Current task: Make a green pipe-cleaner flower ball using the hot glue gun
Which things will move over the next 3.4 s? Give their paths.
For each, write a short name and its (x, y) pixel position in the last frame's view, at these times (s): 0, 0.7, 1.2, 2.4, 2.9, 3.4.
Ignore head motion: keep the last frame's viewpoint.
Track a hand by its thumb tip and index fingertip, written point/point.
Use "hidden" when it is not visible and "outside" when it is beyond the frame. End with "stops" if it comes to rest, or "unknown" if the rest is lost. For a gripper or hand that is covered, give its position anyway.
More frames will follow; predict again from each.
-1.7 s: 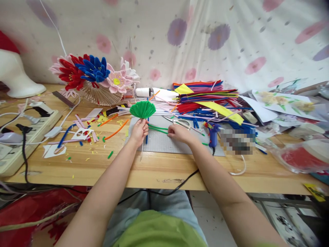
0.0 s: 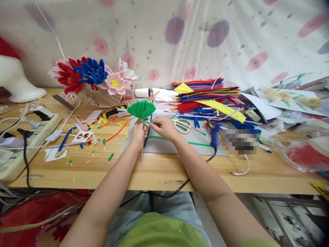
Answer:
green pipe-cleaner flower on wire stem: (141, 111) (144, 112) (148, 108) (154, 108) (143, 113) (146, 110)
green pipe cleaner: (159, 127) hidden hidden (128, 110) (152, 110) (157, 122)
left hand: (145, 118)/(147, 120) (146, 117)/(146, 124) (149, 117)/(151, 121) (153, 120)/(152, 123) (147, 121)/(148, 123) (149, 120)/(150, 120)
right hand: (150, 124)/(150, 126) (152, 120)/(150, 121) (157, 119)/(155, 120) (147, 119)/(143, 110) (149, 113)/(149, 115) (155, 117)/(158, 123)

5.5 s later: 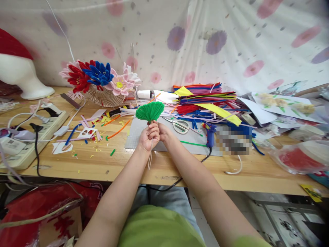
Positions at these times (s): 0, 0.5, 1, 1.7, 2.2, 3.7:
green pipe-cleaner flower on wire stem: (150, 112) (155, 113) (151, 111) (147, 113) (157, 111) (146, 117)
left hand: (154, 123)/(154, 120) (156, 121)/(154, 123) (152, 120)/(150, 122) (153, 122)/(150, 120) (158, 123)/(160, 121) (149, 127)/(148, 124)

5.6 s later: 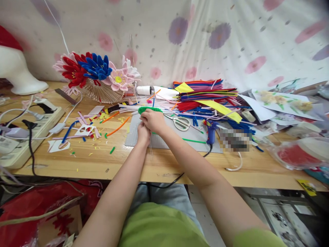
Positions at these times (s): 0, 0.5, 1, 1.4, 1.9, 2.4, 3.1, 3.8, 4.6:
green pipe-cleaner flower on wire stem: (150, 110) (151, 113) (148, 112) (148, 112) (153, 116) (158, 116) (157, 117) (155, 120) (154, 122)
left hand: (149, 120)/(151, 123) (151, 123)/(152, 121) (150, 123)/(150, 118) (151, 123)/(152, 118) (154, 123)/(155, 124) (156, 124)/(155, 125) (154, 128)/(154, 126) (154, 124)/(153, 130) (154, 130)/(153, 133)
right hand: (141, 118)/(141, 119) (157, 116)/(158, 118) (154, 120)/(154, 123) (154, 120)/(154, 123) (164, 119)/(165, 114) (158, 120)/(158, 118) (156, 121)/(156, 121) (154, 123)/(154, 122) (154, 126)/(152, 123)

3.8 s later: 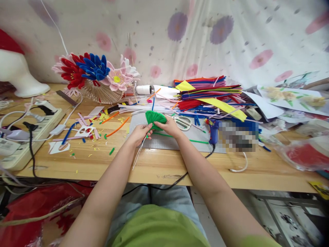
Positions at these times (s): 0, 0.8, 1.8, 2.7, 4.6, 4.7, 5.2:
green pipe-cleaner flower on wire stem: (155, 119) (154, 122) (157, 118) (159, 116) (141, 114) (142, 115) (147, 115)
left hand: (154, 123)/(153, 130) (155, 130)/(154, 133) (152, 126)/(157, 129) (151, 124)/(157, 126) (140, 121)/(144, 122) (140, 121)/(143, 123) (143, 123)/(145, 123)

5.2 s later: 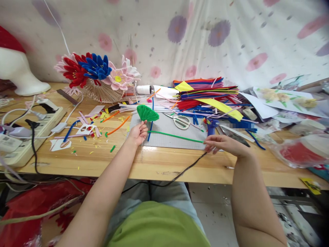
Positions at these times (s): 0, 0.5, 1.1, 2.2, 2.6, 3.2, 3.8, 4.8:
green pipe-cleaner flower on wire stem: (147, 114) (151, 114) (151, 113) (149, 103) (149, 101) (150, 113) (152, 109) (130, 114)
left hand: (144, 121)/(146, 121) (146, 119)/(150, 125) (148, 122)/(147, 123) (146, 111)/(150, 116) (146, 111)/(145, 117) (143, 119)/(145, 119) (150, 117)/(146, 119) (136, 122)/(136, 123)
right hand: (204, 142)/(204, 145) (157, 120)/(159, 113) (152, 122)/(152, 120) (155, 112)/(153, 111) (160, 108)/(154, 98) (149, 113)/(146, 107) (165, 110)/(163, 109) unknown

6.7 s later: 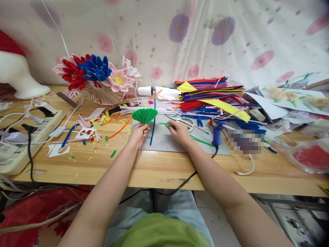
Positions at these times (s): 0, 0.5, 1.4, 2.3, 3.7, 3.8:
green pipe-cleaner flower on wire stem: (144, 116) (150, 117) (151, 117) (154, 117) (159, 121) (160, 120)
green pipe cleaner: (188, 134) (184, 135) (184, 134) (185, 134) (185, 142) (186, 142)
left hand: (148, 125)/(148, 126) (153, 128)/(153, 126) (151, 124)/(154, 126) (156, 123)/(155, 127) (157, 129)/(157, 133) (158, 129)/(157, 134)
right hand: (166, 125)/(166, 126) (159, 123)/(159, 126) (157, 124)/(158, 126) (159, 122)/(167, 108) (158, 127)/(160, 124) (158, 126)/(161, 125)

